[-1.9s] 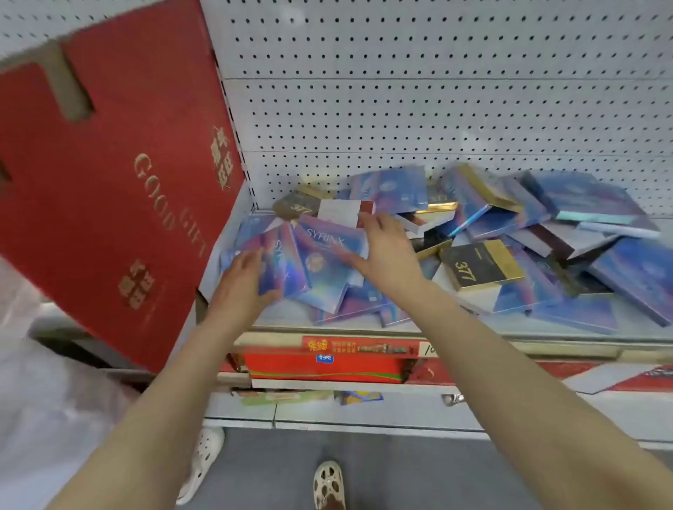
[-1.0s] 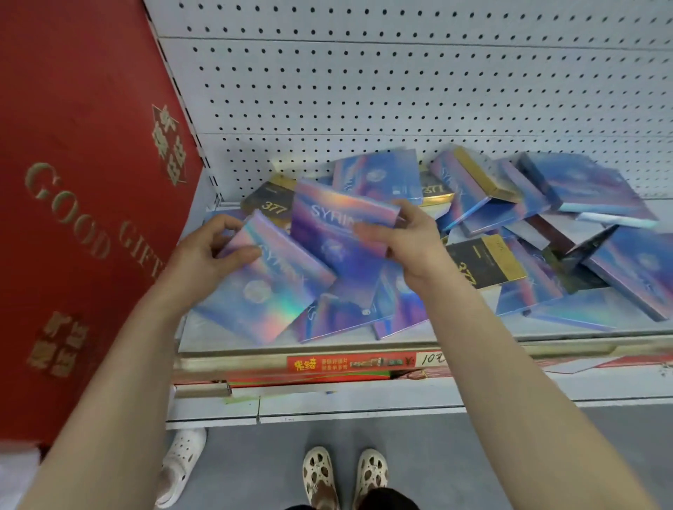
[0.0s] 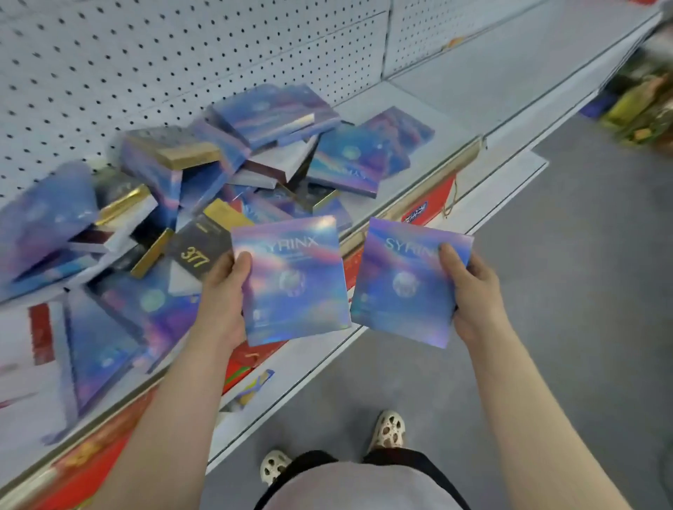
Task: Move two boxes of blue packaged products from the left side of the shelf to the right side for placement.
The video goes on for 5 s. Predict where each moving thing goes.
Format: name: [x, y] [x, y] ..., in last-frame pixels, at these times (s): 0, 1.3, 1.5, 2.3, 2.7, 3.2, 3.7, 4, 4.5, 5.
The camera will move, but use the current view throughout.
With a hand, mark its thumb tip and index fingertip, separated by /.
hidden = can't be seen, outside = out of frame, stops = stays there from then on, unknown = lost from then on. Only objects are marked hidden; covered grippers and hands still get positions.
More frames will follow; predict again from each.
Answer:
blue holographic SYRINX box: [408, 282] [641, 112] [672, 88] outside outside outside outside outside outside outside
blue holographic SYRINX box: [291, 280] [583, 74] [618, 51] outside outside outside outside outside outside outside
left hand: [249, 251]/[258, 252] [549, 62]/[555, 64] [581, 42]/[587, 43] outside outside outside outside outside outside outside
right hand: [441, 250]/[434, 251] outside/[660, 101] outside outside outside outside outside outside outside outside

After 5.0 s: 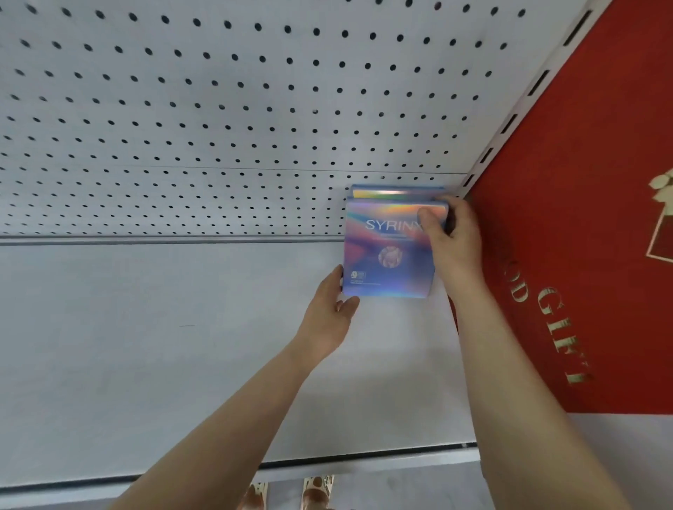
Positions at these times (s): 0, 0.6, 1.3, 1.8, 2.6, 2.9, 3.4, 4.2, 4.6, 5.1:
blue holographic SYRINX box: [391, 249] [387, 250] [376, 250] stops
left hand: [350, 297]/[342, 264] [341, 302]/[342, 267] [76, 423]/[87, 401] outside outside outside outside outside outside outside
right hand: [422, 213]/[433, 201] [414, 220]/[426, 200] [207, 363]/[211, 352] outside outside outside outside outside outside outside

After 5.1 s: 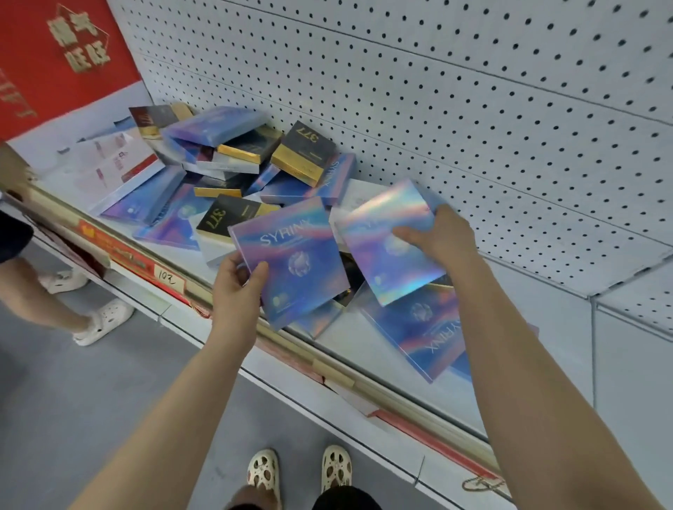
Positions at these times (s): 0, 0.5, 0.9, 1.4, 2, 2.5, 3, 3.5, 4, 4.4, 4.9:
blue holographic SYRINX box: [292, 262] [283, 350] [358, 483] outside outside outside outside outside outside outside outside
blue holographic SYRINX box: [391, 242] [391, 416] outside hidden hidden hidden hidden outside hidden hidden hidden
left hand: [261, 261]/[255, 252] [256, 315]/[262, 322] [342, 415]/[350, 421] outside outside outside outside outside outside outside outside
right hand: [394, 227]/[429, 221] [439, 421]/[439, 422] outside outside unknown

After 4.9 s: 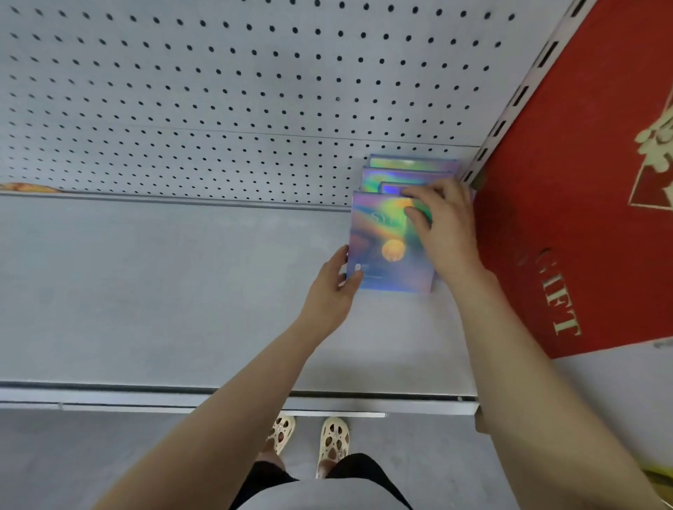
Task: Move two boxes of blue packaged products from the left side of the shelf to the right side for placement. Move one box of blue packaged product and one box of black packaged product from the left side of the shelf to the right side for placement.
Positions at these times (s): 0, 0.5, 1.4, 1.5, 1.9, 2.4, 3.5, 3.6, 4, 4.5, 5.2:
left hand: [359, 269]/[354, 247] [201, 345]/[213, 329] outside outside outside outside outside outside outside outside outside
right hand: [410, 212]/[408, 192] [306, 299]/[299, 284] outside outside outside outside outside outside outside outside outside

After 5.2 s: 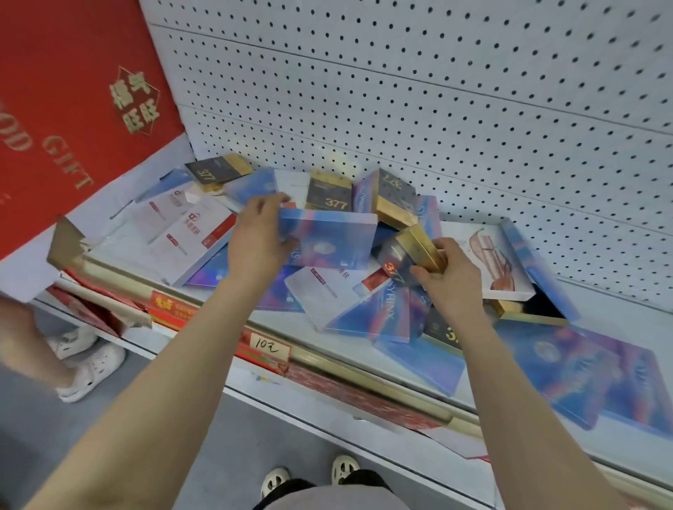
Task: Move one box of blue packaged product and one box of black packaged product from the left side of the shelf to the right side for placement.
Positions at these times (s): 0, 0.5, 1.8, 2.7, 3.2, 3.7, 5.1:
blue holographic SYRINX box: [326, 239] [343, 233] outside outside outside outside outside
black and gold 377 box: [408, 256] [419, 257] outside outside outside outside outside
left hand: [296, 241]/[286, 202] [310, 247]/[304, 234] [544, 458]/[540, 474] outside outside outside outside
right hand: [412, 265]/[425, 253] [419, 267]/[438, 260] outside unknown

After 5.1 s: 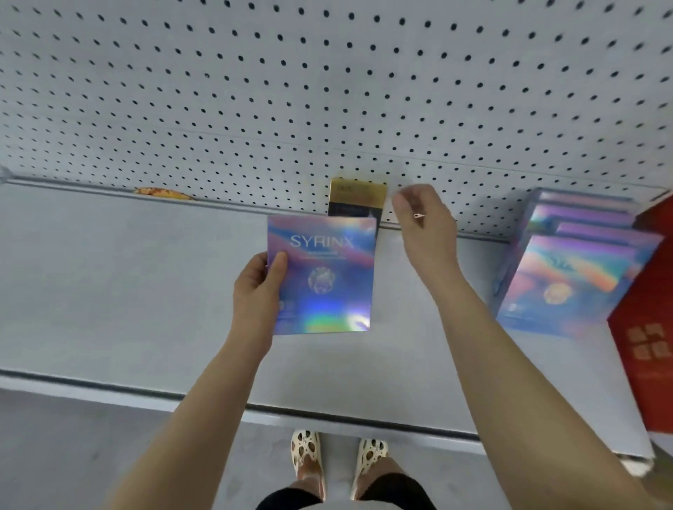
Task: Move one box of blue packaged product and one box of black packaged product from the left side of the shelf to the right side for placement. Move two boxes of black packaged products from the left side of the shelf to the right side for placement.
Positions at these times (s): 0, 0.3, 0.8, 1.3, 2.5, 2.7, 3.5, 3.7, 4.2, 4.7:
blue holographic SYRINX box: [321, 274] [427, 307] [583, 310] [580, 309] hidden hidden hidden hidden hidden hidden
left hand: [285, 255]/[290, 268] [393, 283]/[398, 289] [525, 338]/[510, 305] [527, 329]/[516, 302] outside outside outside outside outside outside
right hand: [398, 198]/[400, 196] [457, 280]/[456, 260] [626, 291]/[621, 266] [594, 298]/[614, 262] outside outside outside outside outside outside

